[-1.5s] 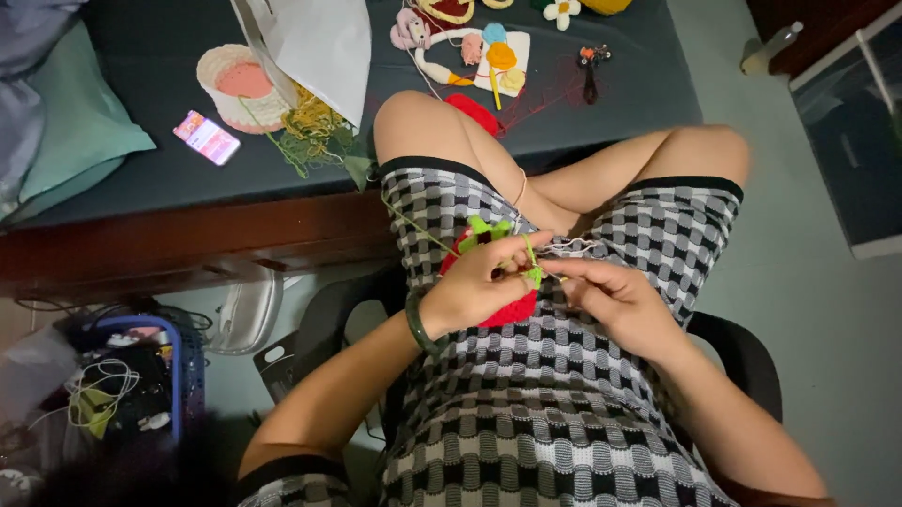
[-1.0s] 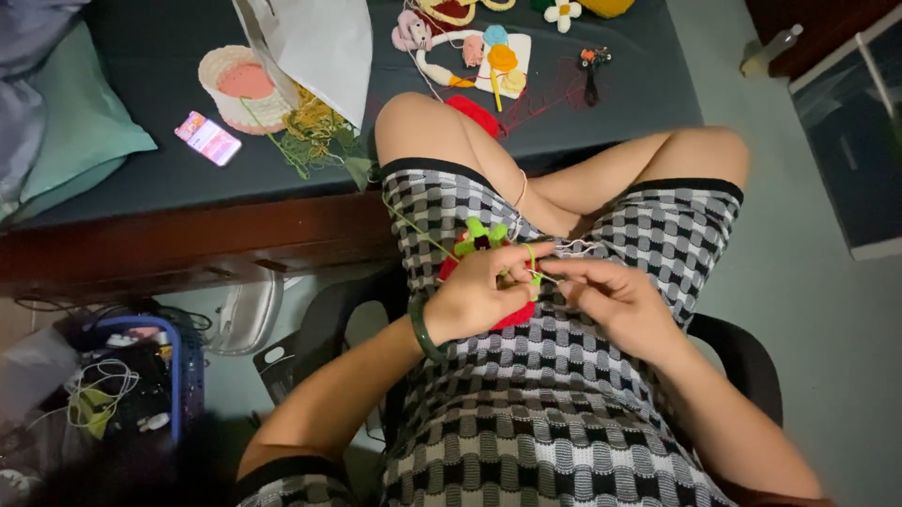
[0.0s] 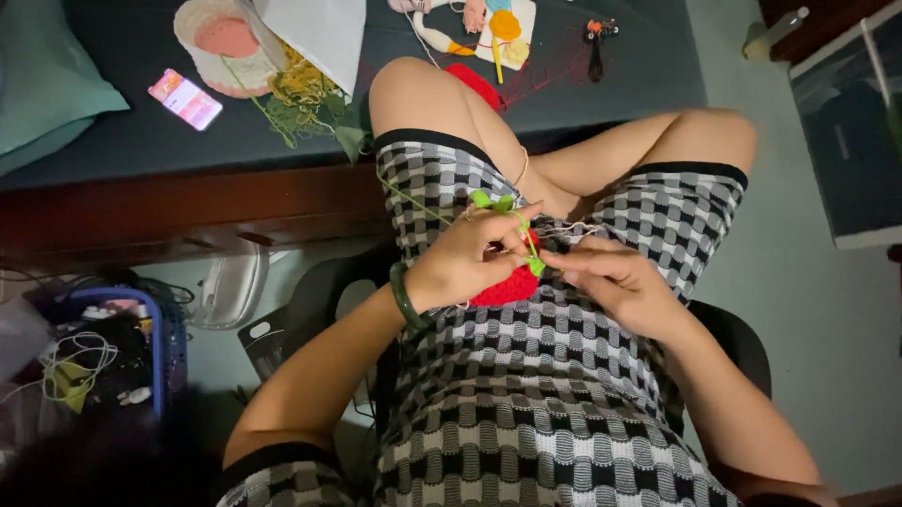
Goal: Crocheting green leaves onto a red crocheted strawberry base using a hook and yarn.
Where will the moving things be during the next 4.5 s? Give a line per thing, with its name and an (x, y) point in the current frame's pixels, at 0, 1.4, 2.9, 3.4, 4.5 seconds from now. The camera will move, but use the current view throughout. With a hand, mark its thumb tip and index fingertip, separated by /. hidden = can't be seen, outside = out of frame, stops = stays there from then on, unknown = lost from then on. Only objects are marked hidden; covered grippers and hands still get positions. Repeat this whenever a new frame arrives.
left hand: (518, 262)/(536, 240) (520, 241)/(516, 206) (536, 259)/(533, 235) (533, 266)/(535, 207) (531, 261)/(515, 178)
right hand: (575, 273)/(546, 257) (552, 263)/(540, 241) (572, 272)/(545, 254) (561, 268)/(534, 250) (562, 270)/(560, 258)

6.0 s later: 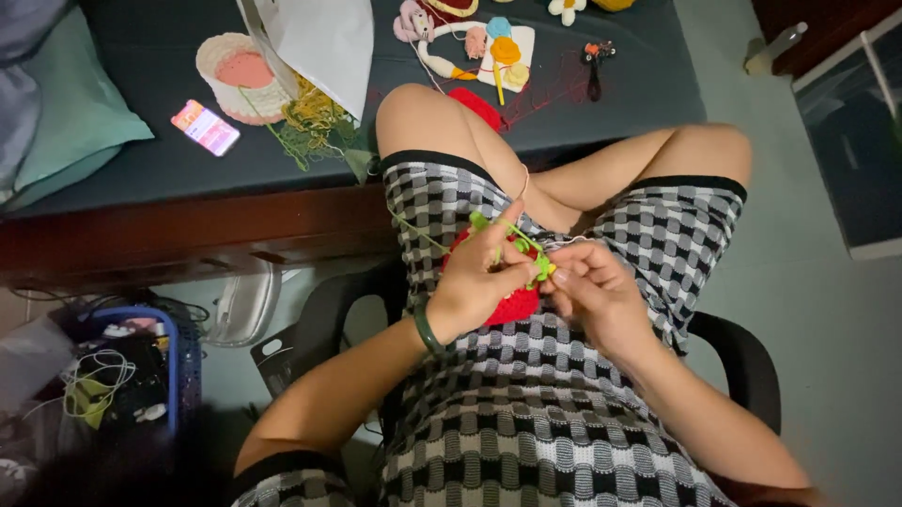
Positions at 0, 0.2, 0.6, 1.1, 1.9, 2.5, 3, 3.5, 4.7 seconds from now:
red crocheted strawberry with green leaves: (513, 297) (512, 296) (515, 299) (517, 295) (493, 264) (508, 290) stops
yellow-handled crochet hook: (554, 269) (564, 271) (563, 274) (562, 289) (563, 293) (552, 262) (547, 274) (544, 270) (546, 262)
left hand: (530, 269)/(517, 204) (525, 269)/(515, 199) (524, 282)/(521, 200) (516, 287)/(539, 216) (530, 266)/(531, 269) (524, 273)/(534, 206) (522, 274)/(534, 213) (521, 270)/(530, 214) (529, 263)/(503, 201)
right hand: (560, 273)/(553, 254) (561, 279)/(560, 265) (581, 282)/(563, 271) (580, 296)/(566, 295) (559, 280)/(541, 243) (585, 271)/(554, 255) (593, 285)/(549, 269) (586, 289)/(543, 270) (548, 268)/(544, 251)

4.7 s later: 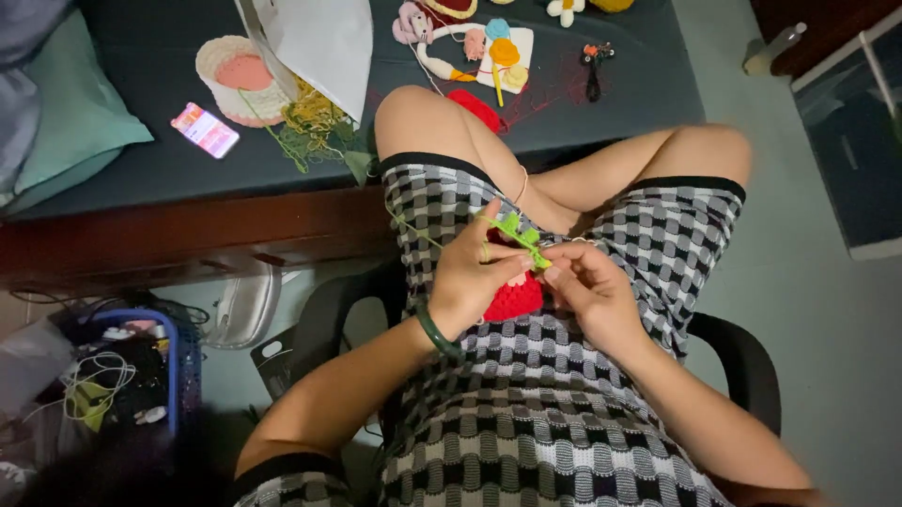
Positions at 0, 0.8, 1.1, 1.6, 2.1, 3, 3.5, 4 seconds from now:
yellow-handled crochet hook: (547, 265) (560, 278) (557, 278) (552, 278) (548, 280) (557, 276) (559, 283) (544, 280)
left hand: (530, 266)/(504, 204) (518, 269)/(511, 201) (518, 270)/(518, 210) (533, 282)/(536, 239) (524, 280)/(534, 246) (522, 281)/(518, 209) (522, 279)/(527, 213) (518, 271)/(520, 266)
right hand: (549, 271)/(545, 254) (571, 286)/(548, 267) (572, 288)/(548, 271) (563, 284)/(536, 263) (554, 283)/(529, 269) (557, 282)/(552, 270) (570, 290)/(544, 261) (553, 285)/(529, 266)

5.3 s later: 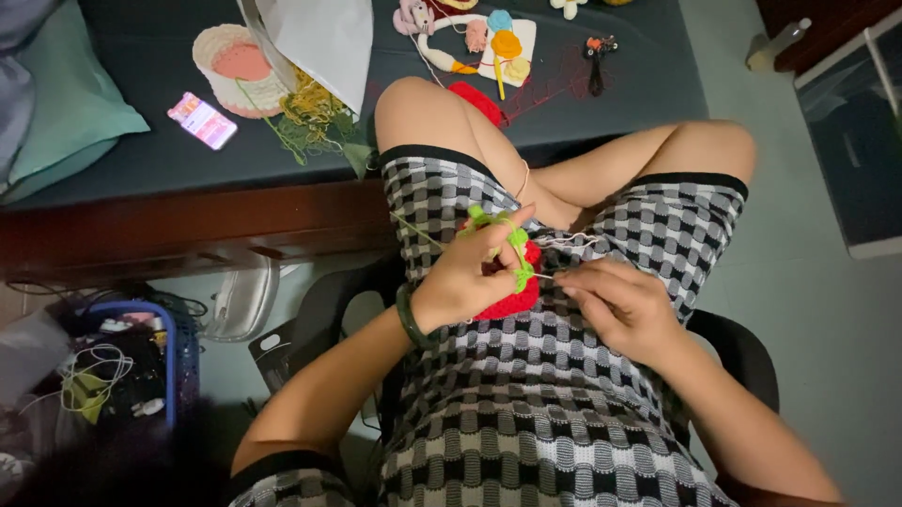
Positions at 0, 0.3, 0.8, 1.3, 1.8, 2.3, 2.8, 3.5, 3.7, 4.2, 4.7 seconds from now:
red crocheted strawberry with green leaves: (513, 293) (515, 297) (496, 261) (513, 288) (516, 292) (517, 293) (519, 293) (514, 286) (511, 289) (517, 288) (509, 291)
yellow-handled crochet hook: (554, 279) (562, 291) (568, 292) (563, 256) (553, 265) (548, 268) (548, 268) (557, 286) (554, 266) (548, 274) (545, 274)
left hand: (516, 274)/(524, 224) (524, 277)/(534, 240) (524, 260)/(543, 244) (531, 265)/(542, 212) (530, 269)/(542, 226) (523, 267)/(535, 216) (523, 272)/(533, 218) (528, 256)/(513, 201) (523, 259)/(511, 203) (514, 262)/(520, 208) (520, 265)/(529, 231)
right hand: (569, 287)/(558, 282) (574, 294)/(541, 263) (557, 276)/(539, 244) (570, 265)/(554, 243) (601, 274)/(555, 266) (593, 286)/(546, 270) (586, 288)/(545, 270) (548, 268)/(540, 244) (552, 272)/(540, 255) (584, 283)/(547, 265) (560, 280)/(532, 264)

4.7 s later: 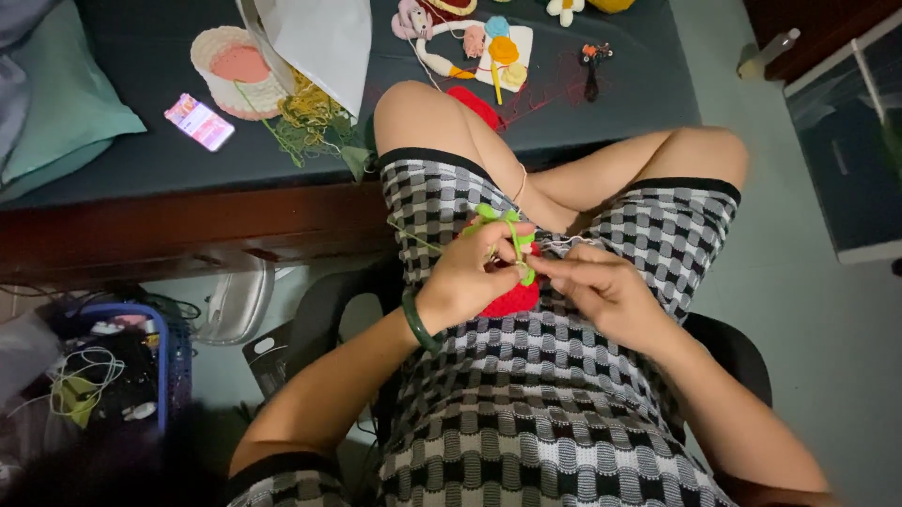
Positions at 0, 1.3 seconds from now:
left hand: (521, 268)/(530, 234) (519, 263)/(514, 195)

